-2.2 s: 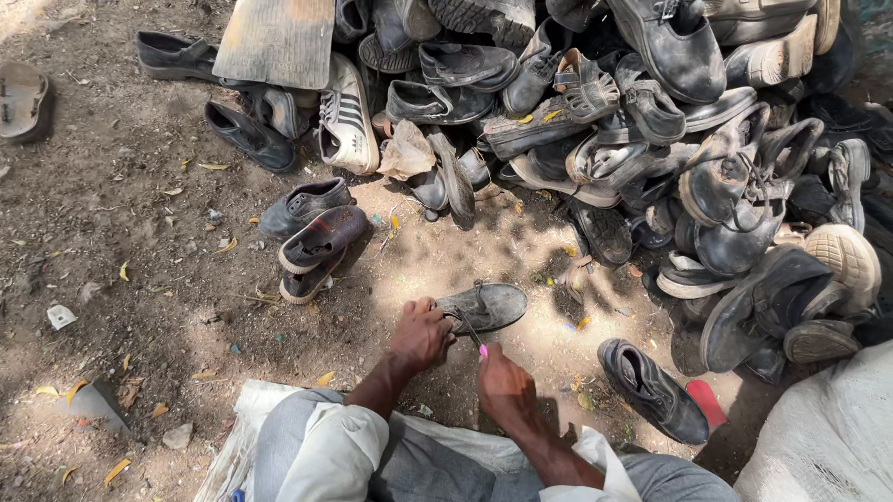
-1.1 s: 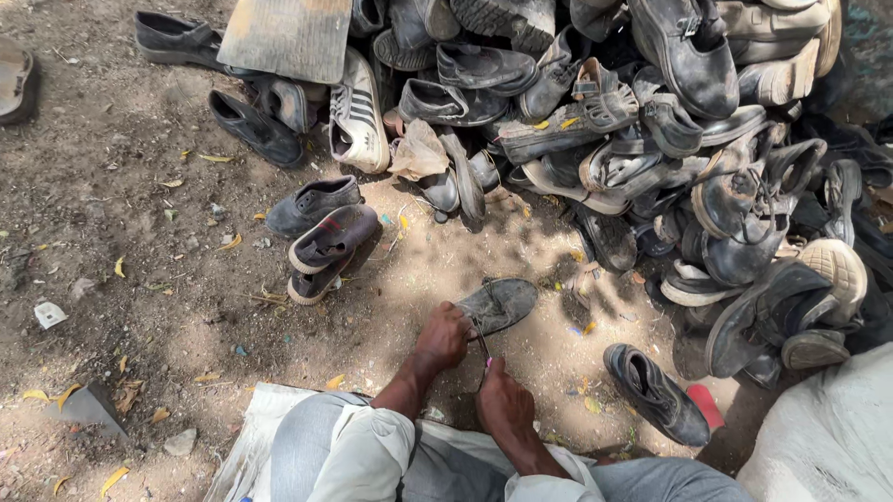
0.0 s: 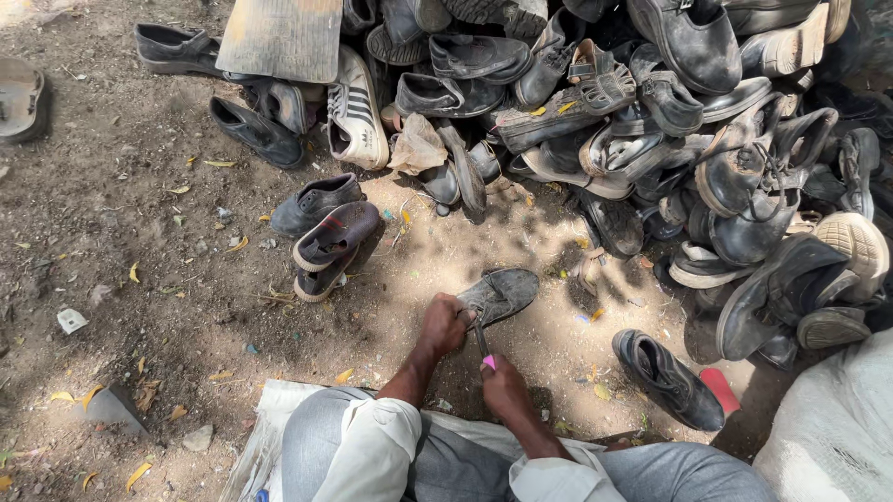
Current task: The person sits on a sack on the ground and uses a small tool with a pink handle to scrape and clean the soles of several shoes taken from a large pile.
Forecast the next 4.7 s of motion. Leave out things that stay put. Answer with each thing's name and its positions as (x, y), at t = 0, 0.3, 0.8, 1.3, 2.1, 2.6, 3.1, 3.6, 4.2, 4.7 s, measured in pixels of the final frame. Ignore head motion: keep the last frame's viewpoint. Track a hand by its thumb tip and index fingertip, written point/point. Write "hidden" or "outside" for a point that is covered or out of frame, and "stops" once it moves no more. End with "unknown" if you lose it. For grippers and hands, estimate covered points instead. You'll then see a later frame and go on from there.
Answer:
pink-handled knife: (484, 351) (481, 341) (468, 352) (459, 357) (500, 341) (496, 346) (488, 347) (481, 343) (476, 344) (474, 335)
grey lace-up shoe: (494, 297) (492, 297) (486, 284) (481, 276) (467, 271) (458, 270) (458, 270) (456, 271) (455, 270) (414, 327)
left hand: (474, 312)/(464, 323) (475, 316)/(470, 325) (474, 305)/(470, 304) (469, 297)/(468, 302) (507, 319)/(495, 322) (504, 315)/(501, 314) (503, 309)/(500, 309) (498, 292)/(494, 295) (475, 310)/(473, 311) (463, 314)/(457, 307)
right hand: (486, 359)/(486, 357) (478, 346)/(470, 349) (461, 367)/(457, 366) (458, 365)/(452, 369) (496, 342)/(492, 344) (496, 356)/(488, 368) (484, 353)/(479, 369) (474, 350)/(469, 363) (473, 357)/(465, 371) (473, 345)/(472, 353)

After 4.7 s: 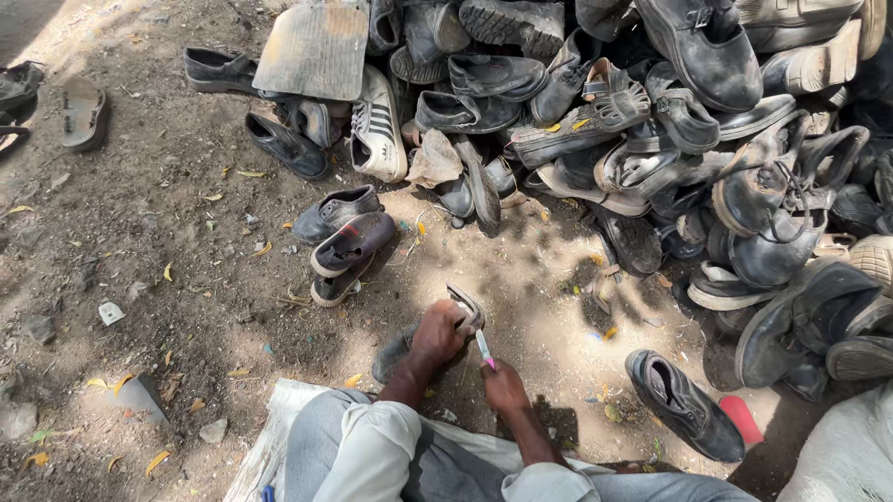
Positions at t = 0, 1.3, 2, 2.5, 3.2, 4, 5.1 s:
pink-handled knife: (484, 350) (467, 358) (477, 386) (492, 354) (490, 368) (471, 413) (503, 378)
grey lace-up shoe: (423, 339) (420, 339) (435, 335) (462, 328) (467, 332) (474, 331) (462, 315)
left hand: (472, 328)/(467, 321) (470, 311)/(460, 314) (471, 304)/(461, 315) (477, 333)/(467, 316) (474, 326)/(469, 315) (476, 321)/(471, 320) (498, 355)/(487, 336)
right hand: (482, 360)/(482, 368) (462, 358)/(462, 372) (476, 396)/(476, 414) (494, 361)/(499, 365) (493, 371)/(493, 371) (471, 417)/(477, 431) (500, 384)/(502, 388)

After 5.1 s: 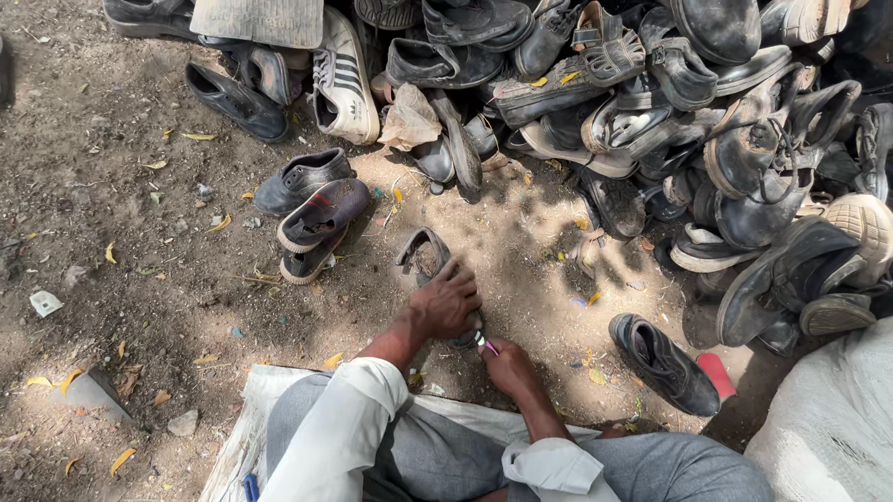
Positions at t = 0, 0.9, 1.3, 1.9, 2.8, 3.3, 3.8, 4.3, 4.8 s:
pink-handled knife: (486, 343) (486, 337) (480, 359) (456, 357) (477, 318) (475, 317) (458, 332) (441, 352) (436, 356)
grey lace-up shoe: (444, 283) (440, 282) (439, 280) (442, 284) (434, 301) (439, 298) (440, 297) (432, 294) (432, 296)
left hand: (482, 322)/(470, 303) (491, 291)/(467, 300) (487, 282)/(470, 296) (486, 277)/(473, 289) (452, 278)/(429, 287) (458, 275)/(443, 273) (460, 271)/(444, 276) stops
right hand: (482, 349)/(485, 353) (481, 341)/(482, 348) (475, 368)/(478, 374) (449, 362)/(453, 367) (476, 330)/(476, 333) (470, 322)/(471, 324) (453, 335)/(453, 352) (437, 360)/(437, 377) (432, 366)/(430, 381)

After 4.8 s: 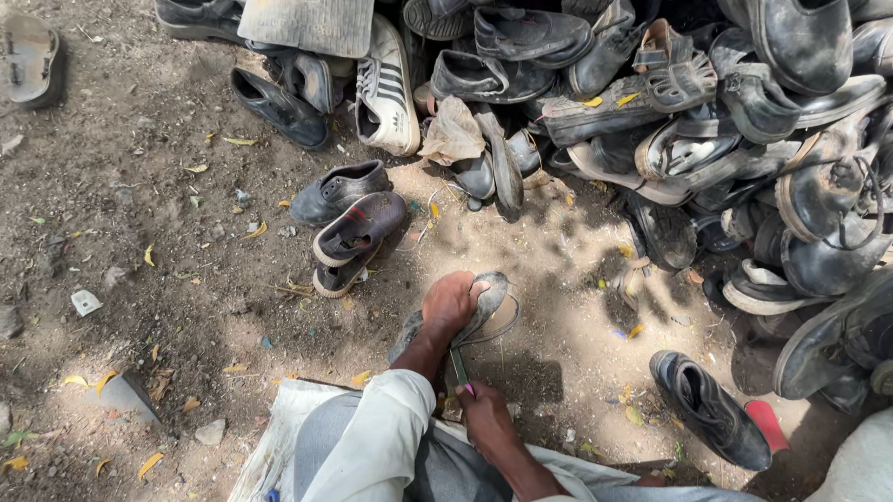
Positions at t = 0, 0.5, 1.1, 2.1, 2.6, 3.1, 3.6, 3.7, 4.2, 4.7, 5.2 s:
pink-handled knife: (462, 374) (466, 376) (482, 373) (511, 336) (536, 338) (541, 332) (646, 380) (643, 365) (588, 339) (578, 348) (610, 324)
grey lace-up shoe: (460, 310) (461, 308) (473, 301) (466, 310) (245, 276) hidden hidden hidden hidden hidden hidden
worn brown shoe sole: (486, 323) (486, 323) (486, 323) (486, 323) (486, 323) (486, 323) (486, 327) (489, 329) outside hidden hidden
black strap shoe: (500, 165) (500, 165) (500, 165) (500, 165) (500, 165) (500, 165) (500, 165) (500, 165) (500, 165) (519, 149) (524, 202)
left hand: (485, 283)/(470, 287) (486, 283)/(470, 289) (483, 274)/(467, 278) (475, 313)/(482, 276) (254, 287)/(227, 232) (306, 419)/(287, 370) (472, 347)/(469, 310) (487, 353)/(464, 324) (207, 142)/(88, 80) (526, 197)/(496, 200) (526, 262)/(513, 260)
right hand: (458, 385)/(455, 400) (462, 391)/(465, 407) (497, 395)/(492, 407) (524, 357)/(515, 342) (546, 356)/(546, 342) (549, 353)/(550, 338) (663, 398)/(661, 373) (656, 387)/(654, 365) (606, 363)/(602, 341) (595, 366)/(589, 353) (620, 346)/(614, 329)

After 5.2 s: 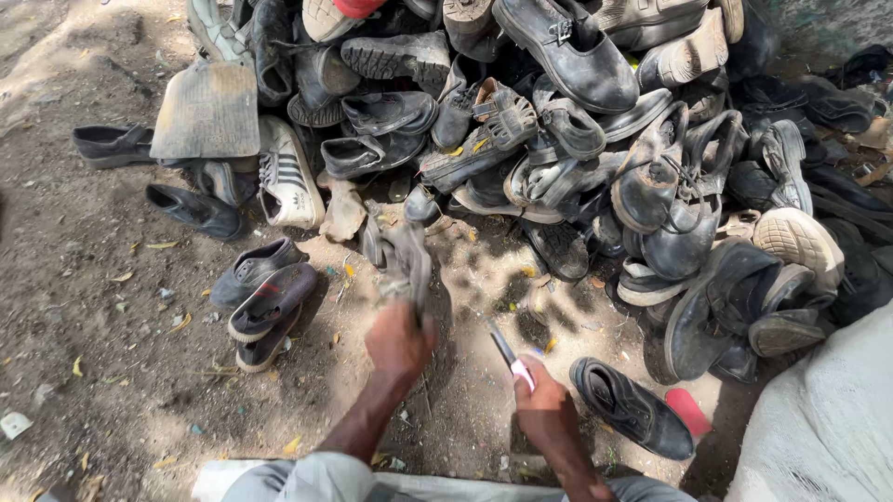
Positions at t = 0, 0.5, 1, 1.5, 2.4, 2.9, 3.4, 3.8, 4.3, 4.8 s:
pink-handled knife: (511, 360) (535, 349) (498, 373) (481, 366) (477, 369) (483, 381) (484, 386) (476, 391) (469, 402) (461, 409)
black strap shoe: (405, 265) (448, 326) (453, 338) (457, 346) (462, 346) (458, 345) (457, 344) (460, 335) (461, 340) (454, 339)
left hand: (425, 317)/(411, 318) (455, 363)/(444, 345) (445, 358)/(441, 346) (462, 373)/(462, 357) (462, 372)/(461, 370) (468, 366)/(460, 367) (468, 361)/(462, 358) (466, 355)/(462, 355) (468, 355)/(458, 353) (463, 351)/(460, 345)
right hand: (521, 379)/(518, 364) (540, 370)/(544, 350) (512, 393)/(512, 375) (498, 396)/(498, 375) (491, 394)/(492, 384) (497, 410)/(498, 409) (491, 409)/(495, 409) (476, 405)/(471, 399) (466, 414)/(460, 415) (458, 418)/(455, 419)

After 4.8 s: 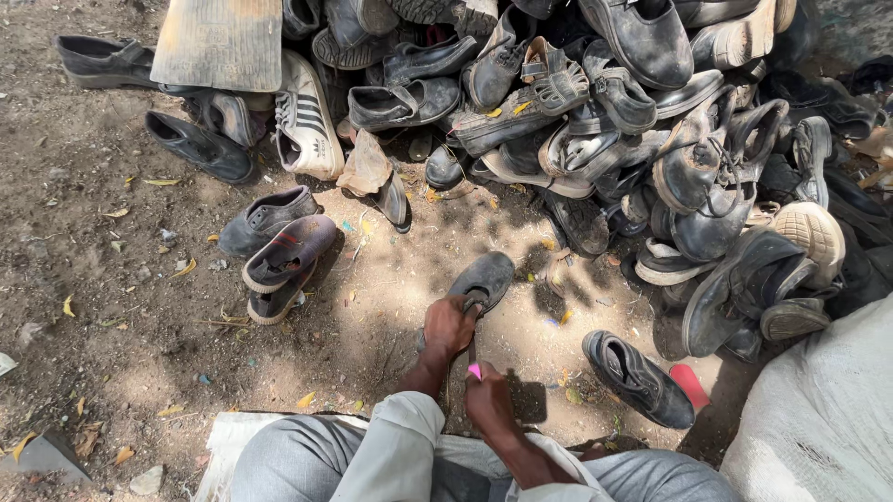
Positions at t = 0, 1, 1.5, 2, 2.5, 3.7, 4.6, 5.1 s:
black strap shoe: (472, 293) (472, 285) (463, 280) (468, 291) (467, 278) (455, 274) (415, 290) (418, 295)
left hand: (477, 306)/(473, 300) (476, 298)/(470, 300) (486, 295)/(469, 290) (474, 350)/(472, 341) (479, 327)/(475, 322) (461, 332)/(470, 324) (470, 326)/(467, 317) (470, 320)/(466, 313)
right hand: (470, 368)/(467, 369) (464, 385)/(459, 387) (468, 381)/(467, 379) (469, 371)/(462, 366) (477, 373)/(476, 380) (467, 362)/(465, 356) (477, 382)/(479, 382) (464, 381)/(463, 379)

